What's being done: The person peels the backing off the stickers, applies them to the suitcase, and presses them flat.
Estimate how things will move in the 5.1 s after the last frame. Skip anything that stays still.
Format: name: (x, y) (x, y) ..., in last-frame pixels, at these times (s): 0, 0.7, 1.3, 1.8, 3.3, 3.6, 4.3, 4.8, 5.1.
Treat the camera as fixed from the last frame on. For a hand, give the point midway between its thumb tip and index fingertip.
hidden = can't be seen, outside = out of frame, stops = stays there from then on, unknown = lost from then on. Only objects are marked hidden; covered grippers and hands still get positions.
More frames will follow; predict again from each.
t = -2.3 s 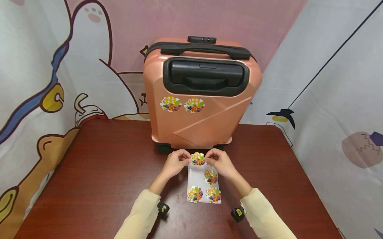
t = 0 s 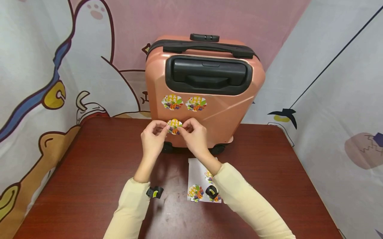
colorful fruit sticker: (174, 126) (172, 121) (169, 119) stops
left hand: (171, 125) (169, 120) (167, 117) (167, 117) (166, 115) (165, 115) (164, 116) stops
right hand: (185, 128) (181, 121) (176, 120) (176, 119) (178, 118) (179, 118) (183, 119) (186, 121) (186, 122)

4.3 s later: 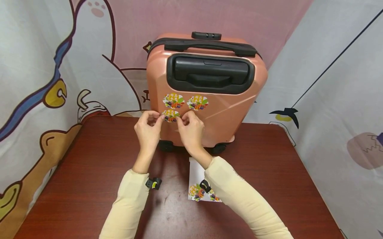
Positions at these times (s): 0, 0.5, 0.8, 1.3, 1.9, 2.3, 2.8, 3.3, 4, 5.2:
right hand: (184, 118) (188, 120) (187, 121) (178, 126) (174, 120) (172, 120) (172, 125) (172, 121) (175, 118) (184, 121)

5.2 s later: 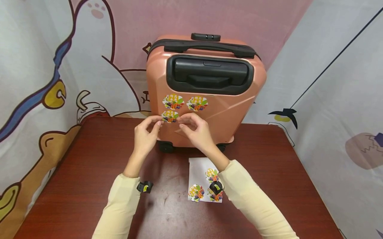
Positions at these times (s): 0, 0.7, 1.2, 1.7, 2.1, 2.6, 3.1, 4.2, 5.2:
left hand: (165, 120) (165, 121) (169, 125) (176, 133) (182, 144) (188, 157) (191, 166) (195, 167) (197, 165)
right hand: (184, 122) (186, 120) (190, 123) (196, 134) (204, 145) (216, 159) (227, 169) (223, 172) (223, 167)

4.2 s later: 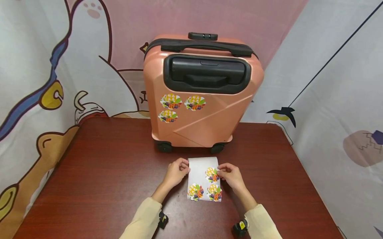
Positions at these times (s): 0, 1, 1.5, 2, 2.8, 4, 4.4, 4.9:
colorful fruit sticker: (212, 174) (215, 169) (214, 170) (214, 171) (213, 171) (218, 169) (219, 161) (206, 151)
left hand: (193, 167) (196, 164) (196, 165) (196, 164) (196, 163) (193, 164) (190, 161) (193, 149)
right hand: (222, 171) (222, 167) (223, 167) (223, 168) (223, 169) (229, 169) (230, 162) (217, 152)

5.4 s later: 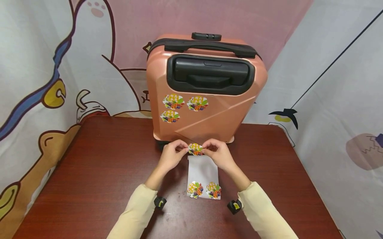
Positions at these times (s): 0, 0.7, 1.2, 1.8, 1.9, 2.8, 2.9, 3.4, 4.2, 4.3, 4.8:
colorful fruit sticker: (196, 149) (192, 135) (192, 127) (193, 132) stops
left hand: (192, 149) (189, 135) (189, 128) (191, 133) stops
right hand: (206, 150) (204, 136) (203, 128) (204, 132) (203, 133) (201, 133) (201, 133) (201, 132) (201, 132) stops

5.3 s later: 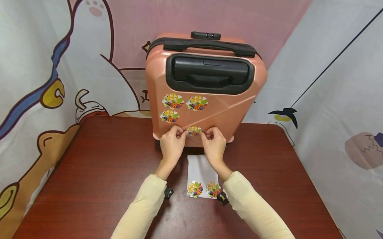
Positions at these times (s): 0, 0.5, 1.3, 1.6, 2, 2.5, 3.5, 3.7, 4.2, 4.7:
right hand: (208, 133) (210, 134) (199, 133) (199, 131) (198, 138) (197, 131) (201, 135) (202, 137) (205, 131) (207, 133)

